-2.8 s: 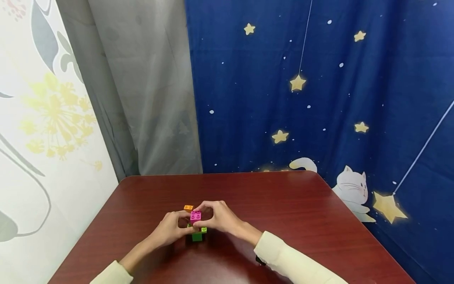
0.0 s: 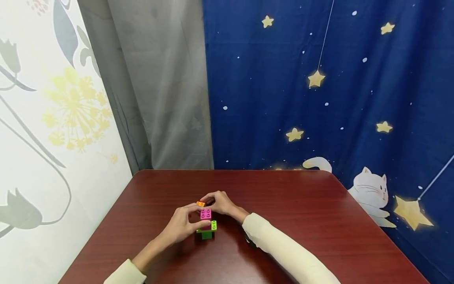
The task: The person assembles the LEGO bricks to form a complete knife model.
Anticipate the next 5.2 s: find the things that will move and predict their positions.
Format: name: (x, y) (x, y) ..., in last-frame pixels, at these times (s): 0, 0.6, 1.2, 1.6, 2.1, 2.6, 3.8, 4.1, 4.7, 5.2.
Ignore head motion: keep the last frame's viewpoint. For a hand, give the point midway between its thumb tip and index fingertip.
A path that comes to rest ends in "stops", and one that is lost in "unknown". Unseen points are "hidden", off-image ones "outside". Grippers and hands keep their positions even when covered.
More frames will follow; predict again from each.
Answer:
green and pink LEGO stack: (206, 225) (206, 225) (208, 219) (209, 216) (211, 213) stops
orange curved LEGO brick: (201, 204) (215, 205) (228, 208) (233, 213) (232, 212) (231, 199) (213, 196) stops
left hand: (205, 218) (205, 218) (207, 212) (208, 209) stops
right hand: (198, 206) (211, 205) (223, 210) (230, 215) (228, 214) (227, 199) (208, 196) stops

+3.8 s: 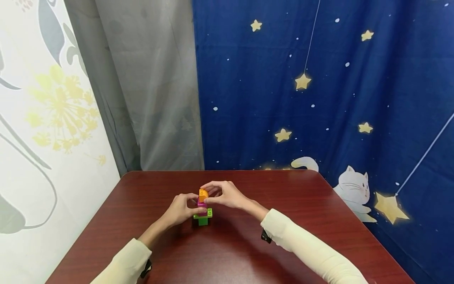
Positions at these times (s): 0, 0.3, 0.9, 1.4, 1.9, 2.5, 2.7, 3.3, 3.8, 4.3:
green and pink LEGO stack: (203, 213) (203, 213) (204, 213) (203, 214) (203, 215) (205, 216) (211, 214) (231, 209) stops
orange curved LEGO brick: (204, 196) (203, 197) (202, 197) (202, 199) (202, 199) (205, 198) (212, 193) (230, 188) stops
left hand: (201, 206) (201, 207) (201, 206) (200, 206) (200, 207) (198, 211) (203, 208) (223, 202) stops
right hand: (198, 196) (197, 197) (197, 198) (197, 199) (197, 200) (201, 200) (208, 196) (228, 196) stops

